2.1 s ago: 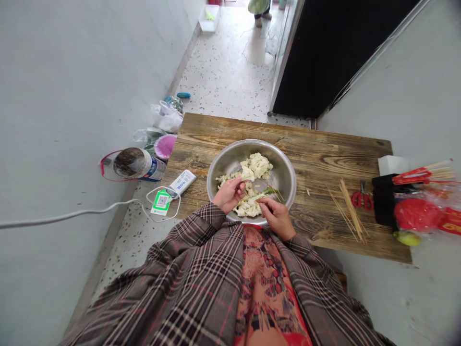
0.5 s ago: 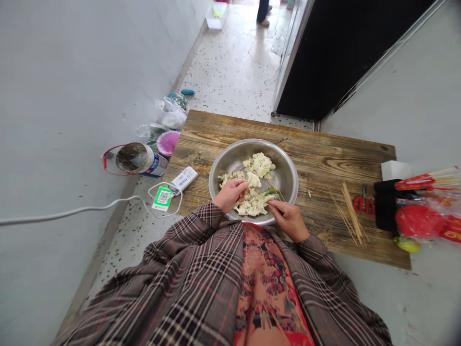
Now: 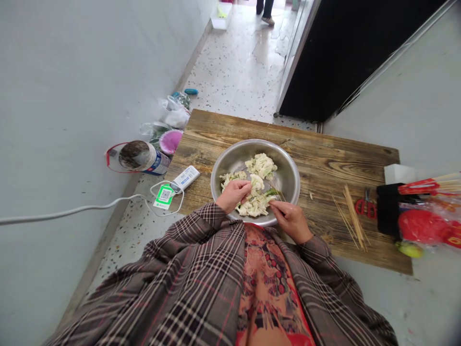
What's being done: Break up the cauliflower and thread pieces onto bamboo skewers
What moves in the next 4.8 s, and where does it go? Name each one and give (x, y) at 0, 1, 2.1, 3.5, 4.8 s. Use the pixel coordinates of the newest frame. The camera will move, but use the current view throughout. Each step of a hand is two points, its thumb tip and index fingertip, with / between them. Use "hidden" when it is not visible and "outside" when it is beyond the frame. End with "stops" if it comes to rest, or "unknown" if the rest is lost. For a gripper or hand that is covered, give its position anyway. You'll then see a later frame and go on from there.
bamboo skewer: (268, 202) (263, 196) (263, 198) (278, 199) (261, 201)
small cauliflower floret: (256, 183) (260, 186) (261, 187) (275, 190) (260, 193)
left hand: (256, 186)/(247, 196) (253, 184)/(256, 186) (259, 183)/(256, 192) (237, 179)/(238, 178) (251, 183)/(246, 173)
right hand: (272, 208)/(266, 205) (266, 200)/(261, 200) (265, 202)/(260, 200) (277, 198)/(273, 198) (265, 203)/(259, 203)

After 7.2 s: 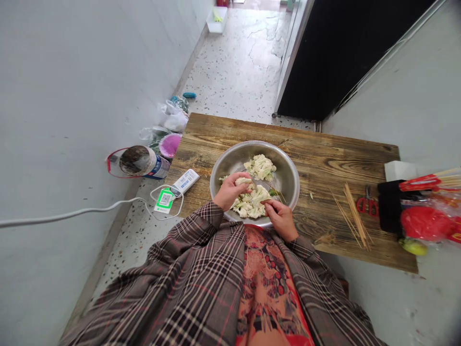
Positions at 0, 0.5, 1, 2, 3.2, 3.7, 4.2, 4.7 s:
left hand: (252, 185)/(251, 180) (246, 182)/(246, 172) (247, 183)/(242, 175) (242, 178)/(235, 172) (246, 179)/(241, 177) (245, 179)/(245, 176) (248, 181)/(246, 178) (248, 182)/(245, 178)

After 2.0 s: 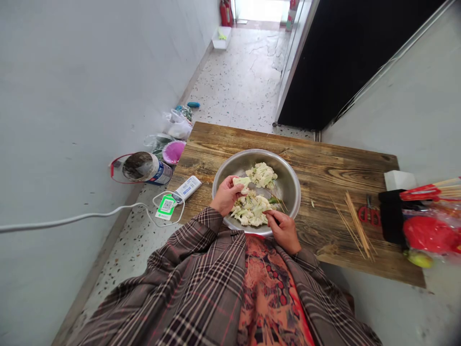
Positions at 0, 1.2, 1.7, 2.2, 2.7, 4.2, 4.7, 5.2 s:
large cauliflower floret: (242, 184) (248, 186) (247, 186) (248, 187) (248, 186) (250, 189) (251, 188) (254, 189)
left hand: (245, 186)/(238, 180) (250, 187)/(244, 185) (249, 187)/(248, 184) (251, 189)/(250, 185) (252, 190)/(248, 186) (254, 194)/(245, 191) (255, 193)/(245, 191) (258, 194)/(247, 192)

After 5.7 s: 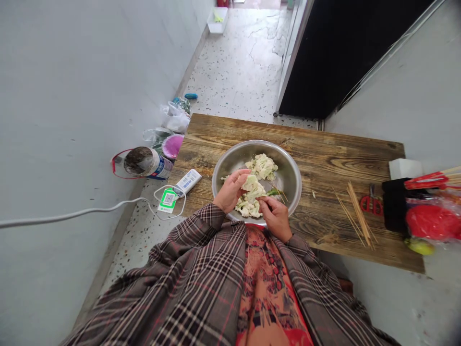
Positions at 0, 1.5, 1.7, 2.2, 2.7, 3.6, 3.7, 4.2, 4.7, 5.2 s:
bamboo skewer: (258, 199) (259, 190) (260, 190) (259, 190) (260, 192) (259, 196) (259, 197) (258, 200) stops
small cauliflower floret: (258, 192) (261, 183) (261, 183) (259, 184) (262, 185) (261, 190) (261, 192) (260, 195) stops
large cauliflower floret: (250, 183) (253, 171) (253, 171) (251, 172) (254, 170) (254, 185) (254, 187) stops
left hand: (247, 176)/(249, 174) (258, 177)/(255, 180) (260, 180)/(256, 184) (256, 177)/(255, 177) (264, 180)/(260, 181) (256, 172)/(251, 177) (257, 173)/(252, 178) (259, 182)/(254, 188) (255, 181)/(251, 188) (256, 184)/(252, 190)

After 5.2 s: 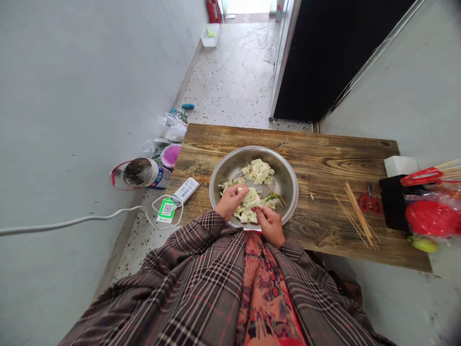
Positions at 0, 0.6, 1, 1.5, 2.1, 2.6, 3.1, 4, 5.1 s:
bamboo skewer: (254, 208) (255, 206) (277, 199) (273, 203) (273, 202) (265, 205) (262, 207) stops
small cauliflower floret: (254, 202) (255, 201) (279, 192) (273, 197) (273, 197) (264, 200) (261, 201) stops
large cauliflower floret: (250, 196) (250, 195) (272, 186) (267, 192) (268, 191) (257, 195) (254, 197) stops
left hand: (251, 190)/(248, 196) (250, 189)/(246, 196) (238, 182)/(239, 183) (241, 197)/(243, 197) (243, 186)/(239, 185) (244, 180)/(244, 178) (244, 188)/(250, 179) (235, 177)/(233, 178) (240, 179)/(239, 180)
right hand: (256, 209)/(251, 213) (257, 208)/(251, 209) (280, 201)/(274, 200) (275, 205)/(270, 206) (276, 205)/(270, 206) (268, 207)/(262, 209) (265, 208)/(260, 210) stops

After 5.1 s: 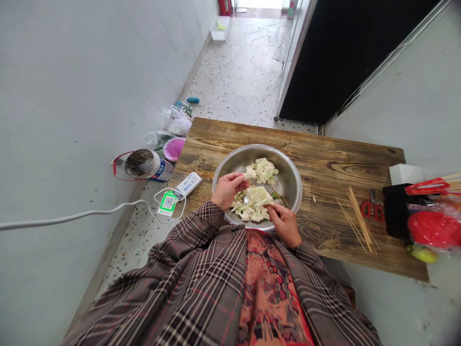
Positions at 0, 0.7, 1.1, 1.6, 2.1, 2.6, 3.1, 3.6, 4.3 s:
small cauliflower piece: (250, 174) (248, 173) (249, 173) (249, 173) (250, 174) (251, 175) (251, 177) (257, 181) (258, 185)
left hand: (247, 177)/(245, 177) (249, 178)/(244, 178) (247, 177)/(243, 177) (247, 176)/(242, 176) (249, 179)/(245, 179) (250, 180)/(249, 179) (252, 178)/(254, 181) (255, 183)/(257, 186) (258, 187)/(260, 193)
right hand: (268, 207)/(263, 212) (268, 208)/(262, 209) (268, 208)/(262, 210) (268, 208)/(262, 210) (268, 208)/(264, 212) (270, 208)/(266, 216) (270, 209)/(269, 221) (268, 206)/(262, 209) (265, 208)/(260, 212)

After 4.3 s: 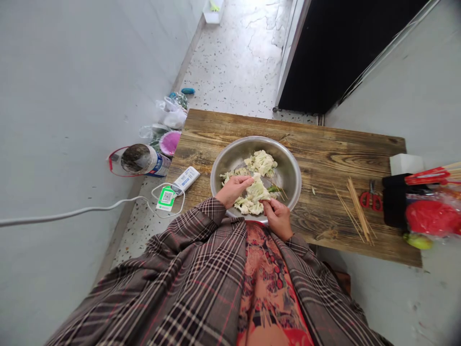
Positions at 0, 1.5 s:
bamboo skewer: (261, 200) (272, 197)
small cauliflower floret: (261, 194) (271, 192)
large cauliflower floret: (256, 189) (267, 186)
small cauliflower piece: (256, 179) (268, 178)
left hand: (256, 181)/(258, 187) (240, 183)/(239, 180)
right hand: (264, 201)/(259, 205) (273, 199)/(269, 200)

